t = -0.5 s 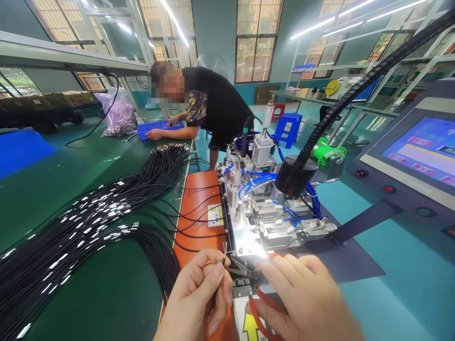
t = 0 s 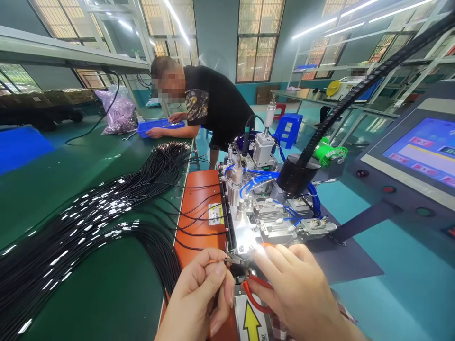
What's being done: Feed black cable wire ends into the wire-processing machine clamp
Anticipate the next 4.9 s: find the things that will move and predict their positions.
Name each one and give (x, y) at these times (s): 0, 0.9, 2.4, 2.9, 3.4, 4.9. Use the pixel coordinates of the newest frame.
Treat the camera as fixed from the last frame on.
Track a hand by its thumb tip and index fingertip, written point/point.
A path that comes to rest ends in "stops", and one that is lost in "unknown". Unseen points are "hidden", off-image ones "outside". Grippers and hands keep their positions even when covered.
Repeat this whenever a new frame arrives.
red-handled scissors: (251, 280) (256, 278) hidden hidden hidden (292, 312)
black cable with stripped wire ends: (222, 265) (223, 261) hidden hidden hidden (246, 329)
small metal connector: hidden hidden (208, 212) (208, 212) (208, 212) (223, 283)
right hand: (251, 268)/(255, 266) (259, 269)/(269, 283) unknown

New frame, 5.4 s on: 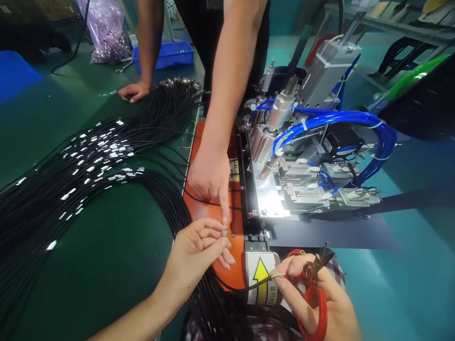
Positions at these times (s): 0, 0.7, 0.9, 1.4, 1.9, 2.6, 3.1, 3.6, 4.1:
left hand: (234, 236)/(227, 232) (237, 237)/(225, 234) (236, 237)/(226, 232) (233, 235)/(221, 228) (232, 234)/(226, 228) (234, 238)/(224, 232) (232, 235)/(224, 229) (230, 233)/(224, 229) (229, 232)/(221, 225)

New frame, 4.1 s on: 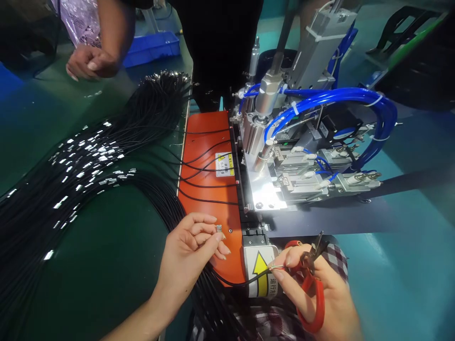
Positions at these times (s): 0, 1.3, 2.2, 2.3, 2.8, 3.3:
small metal connector: (219, 228) (234, 235) stops
left hand: (224, 229)/(215, 223) (242, 238)/(226, 229) (243, 240)/(226, 234) (244, 241)/(226, 233) (243, 240)/(226, 232) (244, 240)/(230, 228)

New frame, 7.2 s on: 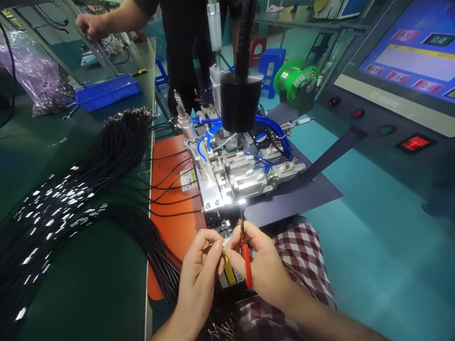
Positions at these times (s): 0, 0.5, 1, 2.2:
red-handled scissors: (245, 251) (245, 249) (225, 248) (311, 210)
black cable with stripped wire ends: (221, 254) (203, 250) (195, 252) (219, 248)
left hand: (222, 241)/(225, 251) (202, 232)/(207, 242) (197, 230)/(200, 241) (232, 251)/(226, 242)
right hand: (226, 248)/(234, 247) (227, 249)/(236, 245) (217, 254)/(231, 251) (310, 210)/(310, 206)

